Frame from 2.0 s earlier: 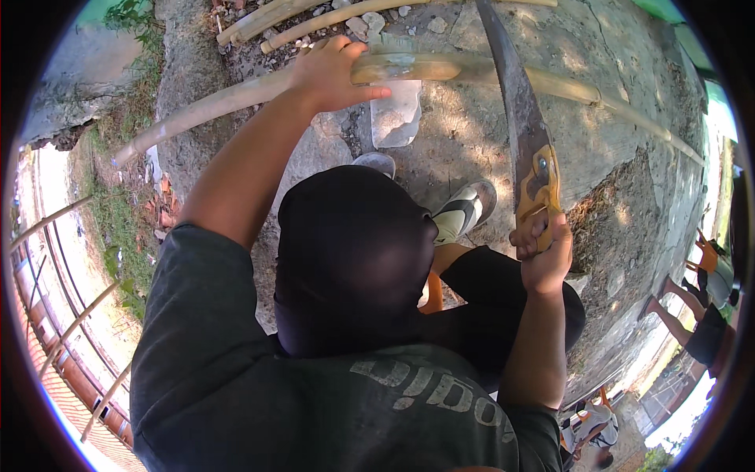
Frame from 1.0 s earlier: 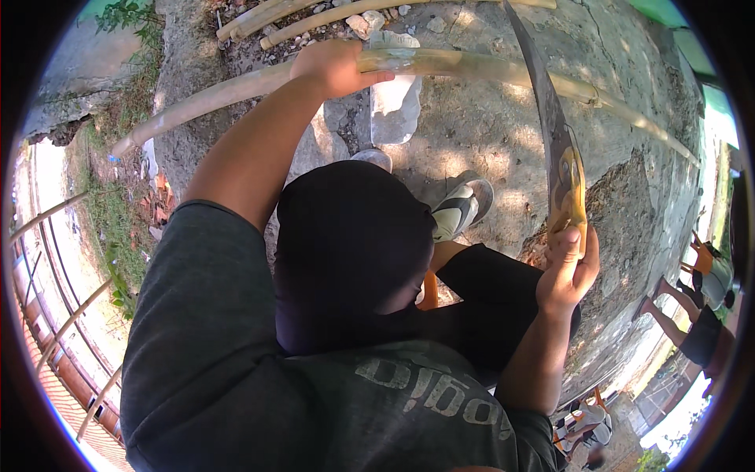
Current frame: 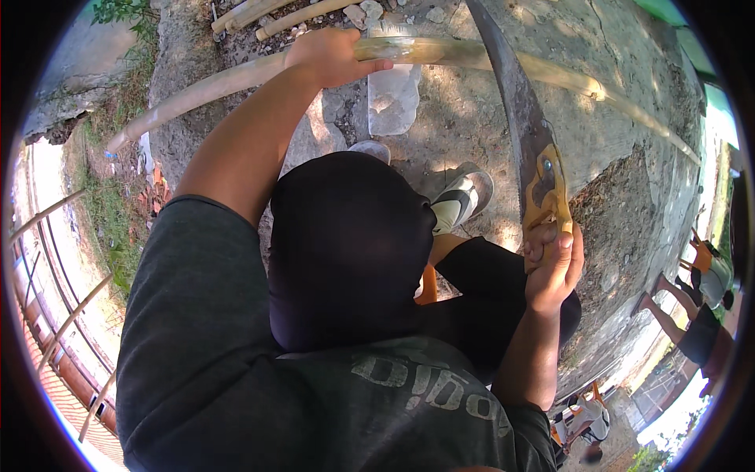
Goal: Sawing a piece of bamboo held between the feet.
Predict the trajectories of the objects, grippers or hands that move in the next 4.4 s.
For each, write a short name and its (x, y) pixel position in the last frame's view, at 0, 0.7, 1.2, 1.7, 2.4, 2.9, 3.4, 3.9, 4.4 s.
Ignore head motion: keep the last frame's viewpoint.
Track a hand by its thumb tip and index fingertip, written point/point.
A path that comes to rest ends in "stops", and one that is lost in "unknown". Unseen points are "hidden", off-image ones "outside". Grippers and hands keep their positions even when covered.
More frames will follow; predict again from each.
hand saw with yellow wooden handle: (530, 124) (534, 128) (545, 133) (546, 108) (522, 126) (525, 129) (523, 126) (517, 122) (510, 115)
right hand: (572, 235)/(547, 234) (568, 229)/(544, 241) (600, 240)/(569, 247) (601, 188)/(580, 205) (562, 212)/(540, 238) (564, 222)/(539, 238) (555, 209)/(527, 220) (547, 204)/(525, 224) (534, 205)/(514, 220)

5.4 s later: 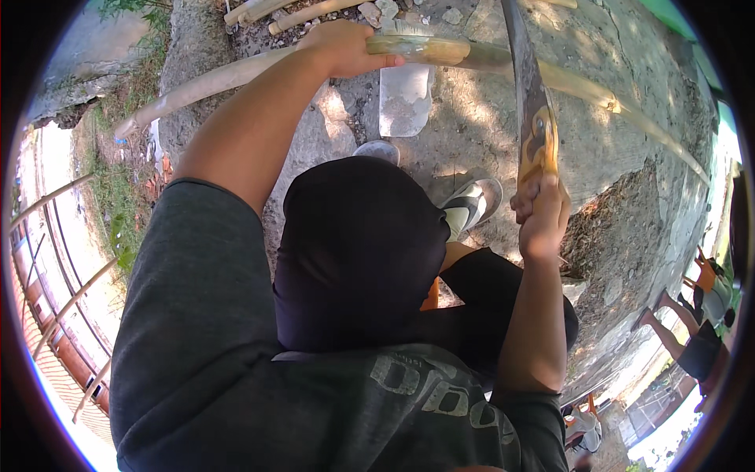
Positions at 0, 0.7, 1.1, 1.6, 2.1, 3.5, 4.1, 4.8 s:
hand saw with yellow wooden handle: (532, 94) (526, 93) (530, 66) (522, 102) (516, 117) (520, 94) (528, 59) (530, 50)
left hand: (399, 67)/(361, 50) (386, 56)/(353, 45) (397, 59)/(358, 51) (389, 51)/(357, 51) (391, 55)/(354, 57) (397, 50)/(361, 54) (401, 46)/(367, 60) (400, 61)/(366, 35)
right hand: (553, 170)/(534, 189) (558, 167)/(538, 192) (558, 131)/(539, 153) (544, 181)/(523, 199) (524, 218)/(506, 207) (532, 170)/(514, 187) (547, 121)/(528, 146) (554, 107)/(536, 129)

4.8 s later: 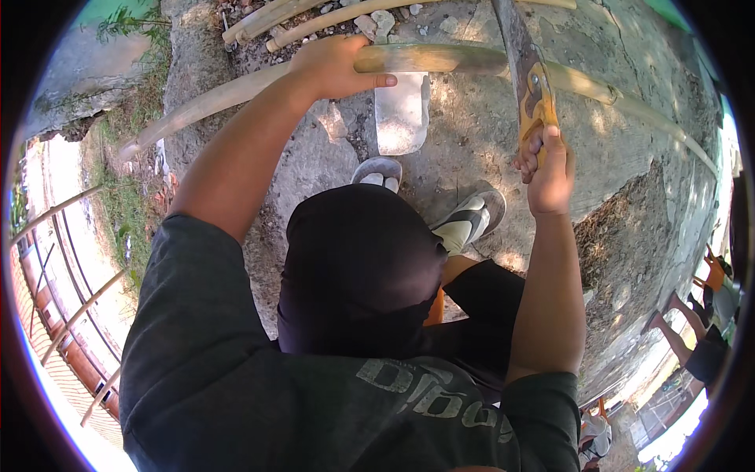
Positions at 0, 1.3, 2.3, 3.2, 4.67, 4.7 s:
hand saw with yellow wooden handle: (527, 61) (538, 89) (533, 78) (530, 81) (525, 122) (524, 98)
long bamboo pole: (440, 58) (438, 57) (437, 54) (432, 58) (423, 51) (428, 51)
left hand: (395, 78)/(361, 51) (395, 71)/(354, 56) (395, 71)/(355, 60) (395, 76)/(358, 59) (393, 62)/(354, 56) (395, 62)/(355, 57)
right hand: (554, 122)/(536, 145) (572, 156)/(554, 180) (565, 144)/(549, 169) (562, 149)/(545, 170) (550, 187)/(531, 206) (547, 171)/(530, 193)

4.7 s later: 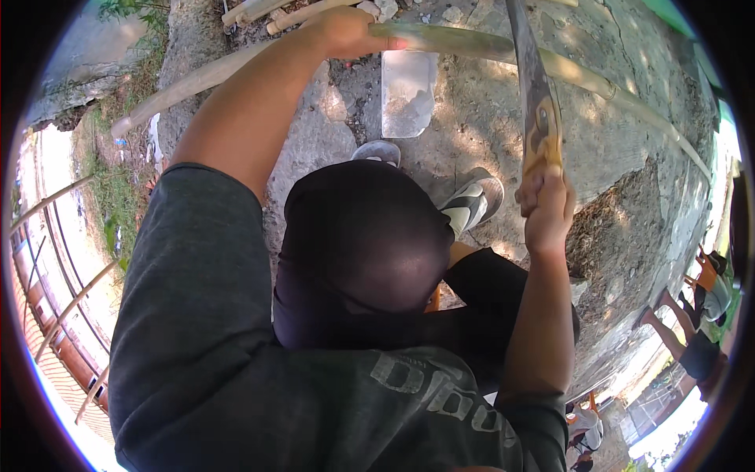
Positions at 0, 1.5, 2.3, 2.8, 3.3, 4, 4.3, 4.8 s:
hand saw with yellow wooden handle: (537, 88) (544, 52) (541, 60) (547, 69) (538, 125) (543, 112) (548, 45) (539, 108)
long bamboo pole: (441, 39) (454, 42) (455, 44) (452, 42) (437, 44) (442, 46) (459, 50) (444, 50)
left hand: (409, 46)/(368, 40) (419, 40)/(380, 35) (419, 43)/(382, 38) (409, 48)/(367, 48) (403, 44)/(365, 42) (405, 47)/(366, 48) (420, 50)/(379, 51) (406, 46)/(367, 46)
right hand: (556, 159)/(538, 180) (569, 106)/(552, 129) (557, 127)/(542, 148) (578, 132)/(554, 155) (558, 226)/(535, 236) (573, 195)/(549, 213) (578, 95)/(557, 116) (567, 188)/(543, 199)

